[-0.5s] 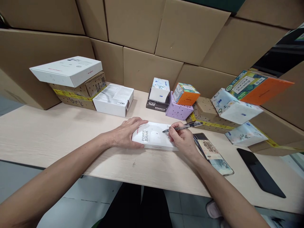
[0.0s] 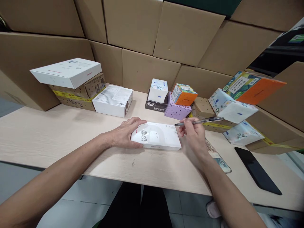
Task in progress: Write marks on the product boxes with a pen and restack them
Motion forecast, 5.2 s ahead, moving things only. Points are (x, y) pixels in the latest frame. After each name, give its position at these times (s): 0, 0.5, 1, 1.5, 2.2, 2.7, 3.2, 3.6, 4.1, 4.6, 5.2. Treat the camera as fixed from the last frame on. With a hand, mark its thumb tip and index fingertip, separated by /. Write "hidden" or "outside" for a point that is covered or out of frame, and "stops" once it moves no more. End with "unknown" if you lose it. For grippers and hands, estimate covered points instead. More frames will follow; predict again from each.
white power bank box: (156, 136) (156, 136) (155, 135) (156, 135) (150, 132) (149, 133) (149, 132) (154, 133) (153, 130) (154, 122) (152, 125)
black pen: (198, 122) (184, 133) stops
smartphone in patterned case: (216, 156) (216, 156) (205, 150) (223, 160) (164, 170) (163, 167) (164, 165) (188, 162) (205, 146) (216, 153) (216, 153)
left hand: (141, 147)/(147, 122) (142, 147)/(147, 122) (142, 147)/(147, 122) (142, 147)/(146, 121) (141, 146)/(146, 120) (141, 146)/(146, 120) (142, 147)/(147, 120) (141, 145)/(145, 119) (140, 139)/(143, 120) (137, 124)/(139, 116) (126, 110)/(117, 104)
right hand: (184, 119)/(184, 124) (181, 133)/(187, 138) (199, 149)/(204, 142) (222, 147)/(210, 139) (177, 149)/(155, 143) (175, 148)/(154, 143) (176, 147)/(153, 143) (198, 148)/(177, 140) (203, 147)/(205, 139) (172, 139)/(174, 125) (163, 139)/(162, 120)

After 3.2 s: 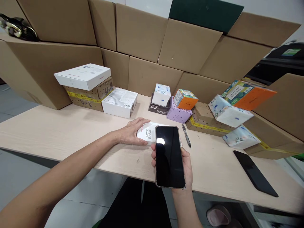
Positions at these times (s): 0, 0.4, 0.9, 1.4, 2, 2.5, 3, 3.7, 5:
white power bank box: (153, 132) (158, 133) (157, 131) (158, 123) (155, 126) (160, 124) (173, 113) (196, 92) (196, 92)
smartphone in patterned case: (170, 156) (191, 158) (205, 148) (222, 153) stops
white Super Meal box: (120, 103) (120, 103) (120, 103) (120, 103) (121, 100) (129, 106) (128, 108) (156, 131) (164, 123)
left hand: (146, 145)/(151, 121) (145, 144)/(150, 120) (145, 138)/(147, 121) (142, 124)/(143, 117) (132, 111)/(123, 105) (137, 121)/(129, 108) (138, 121)/(131, 108) (142, 135)/(146, 121) (145, 131)/(148, 111)
right hand: (178, 146)/(157, 141) (199, 147)/(179, 140) (203, 148)/(205, 141) (174, 140)/(176, 127) (165, 140)/(165, 122) (169, 138)/(169, 122) unknown

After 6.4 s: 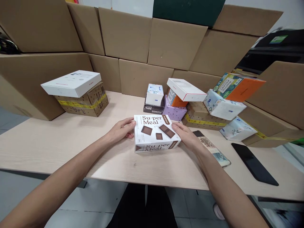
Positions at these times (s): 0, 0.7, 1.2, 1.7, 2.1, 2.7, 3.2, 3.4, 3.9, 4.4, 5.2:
black pen: (183, 136) (183, 136) (185, 132) (217, 109) (196, 129) (194, 128) (185, 128) (178, 138) stops
smartphone in patterned case: (212, 149) (212, 149) (212, 149) (212, 149) (212, 149) (212, 149) (212, 149) (212, 149) (208, 149) (225, 133) hidden
white Super Meal box: (156, 133) (159, 125) (160, 124) (160, 123) (158, 122) (158, 122) (158, 120) (157, 120) (156, 118) (155, 116) (148, 115)
left hand: (137, 122)/(139, 118) (139, 134)/(133, 106) unknown
right hand: (171, 124)/(167, 124) (185, 118)/(183, 121) (182, 126)/(183, 126) (202, 106)/(198, 106) (181, 122)/(178, 122) (177, 122)/(174, 123) (180, 126)/(185, 132) (174, 137)/(181, 142) (197, 146)/(203, 141) (227, 120)/(200, 115) (180, 124)/(158, 124)

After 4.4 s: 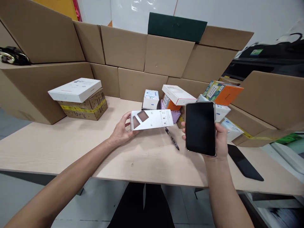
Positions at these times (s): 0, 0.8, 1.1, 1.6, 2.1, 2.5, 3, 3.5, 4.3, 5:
black pen: (172, 139) (172, 139) (172, 139) (172, 139) (172, 139) (172, 139) (172, 139) (172, 139) (170, 134) (170, 131)
smartphone in patterned case: (200, 129) hidden hidden (192, 139) (192, 146) (193, 143) stops
white Super Meal box: (152, 119) (145, 118) (144, 118) (153, 127) (146, 127) (119, 111) (130, 104) stops
white power bank box: (76, 89) (76, 89) (76, 89) (76, 89) (76, 89) (76, 89) (76, 89) (107, 107) (147, 128) (151, 124)
left hand: (140, 131)/(134, 112) (140, 130)/(134, 111) (140, 130)/(134, 111) (138, 136)/(137, 118) (130, 135)/(135, 122) (117, 121)/(121, 108) (107, 100)/(96, 85) unknown
right hand: (212, 121)/(190, 117) (172, 125)/(153, 125) (170, 126)/(151, 127) (198, 129)/(188, 128) (188, 144)/(192, 139) (173, 134)/(176, 135) (168, 138)/(170, 138) (168, 138)/(169, 137) (169, 137)/(170, 137) (174, 135)/(173, 136)

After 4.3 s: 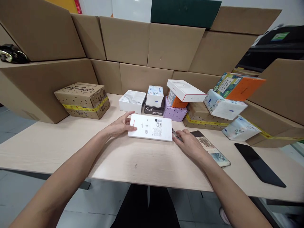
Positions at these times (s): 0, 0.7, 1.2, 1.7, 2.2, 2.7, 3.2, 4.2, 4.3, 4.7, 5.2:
black pen: (177, 135) (177, 132) (179, 129) (184, 127) (206, 115) (186, 109) (187, 110) (191, 124) (186, 131) (179, 136) (179, 136)
smartphone in patterned case: (211, 149) (211, 149) (211, 149) (211, 149) (211, 149) (211, 149) (211, 149) (211, 149) (211, 149) (211, 149) (202, 146)
white power bank box: (151, 127) (155, 123) (156, 134) (158, 127) (160, 126) (160, 127) (159, 126) (154, 124) (152, 124) (150, 119) (151, 118)
left hand: (137, 128)/(135, 111) (137, 126)/(138, 118) (139, 131)/(141, 124) (141, 126)/(139, 117) (144, 133)/(142, 125) (145, 133)/(144, 125) (145, 133)/(143, 126) (142, 128)/(141, 120) (141, 127)/(139, 119) (138, 126)/(136, 116) (137, 125)/(135, 117)
right hand: (175, 137)/(175, 136) (180, 134)/(178, 135) (182, 132)/(180, 133) (185, 126)/(184, 126) (205, 115)/(207, 113) (178, 107)/(176, 108) (174, 111)/(175, 114) (184, 124)/(190, 131) (179, 133)/(189, 137) (182, 130)/(191, 138) (195, 144)/(200, 138)

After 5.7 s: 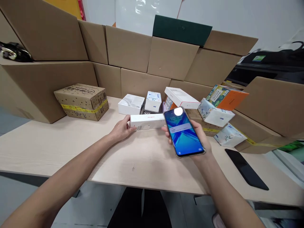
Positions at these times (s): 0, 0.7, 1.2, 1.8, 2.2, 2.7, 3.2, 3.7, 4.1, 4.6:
smartphone in patterned case: (184, 132) (165, 135) (165, 135) (164, 135) (176, 134) (196, 145) (207, 155) stops
white power bank box: (148, 122) (143, 122) (142, 122) (142, 122) (146, 122) (126, 102) (130, 98) (133, 97) stops
brown dotted carton with yellow tape: (82, 102) (82, 102) (82, 102) (82, 102) (82, 102) (82, 102) (82, 102) (83, 102) (106, 109) (137, 120)
left hand: (136, 128)/(133, 121) (136, 128)/(134, 121) (136, 128)/(134, 121) (136, 128)/(134, 121) (136, 129)/(134, 121) (115, 112)/(114, 100) (126, 110)/(132, 102) (99, 106)/(91, 93) (93, 128)/(91, 119) (121, 112)/(122, 108)
right hand: (189, 118)/(168, 121) (171, 126)/(154, 126) (171, 126)/(153, 127) (170, 126)/(152, 127) (181, 125)/(167, 126) (194, 146)/(196, 140) (183, 143)/(183, 137) (179, 137)/(177, 137) (178, 137)/(175, 138) (160, 126)/(158, 117)

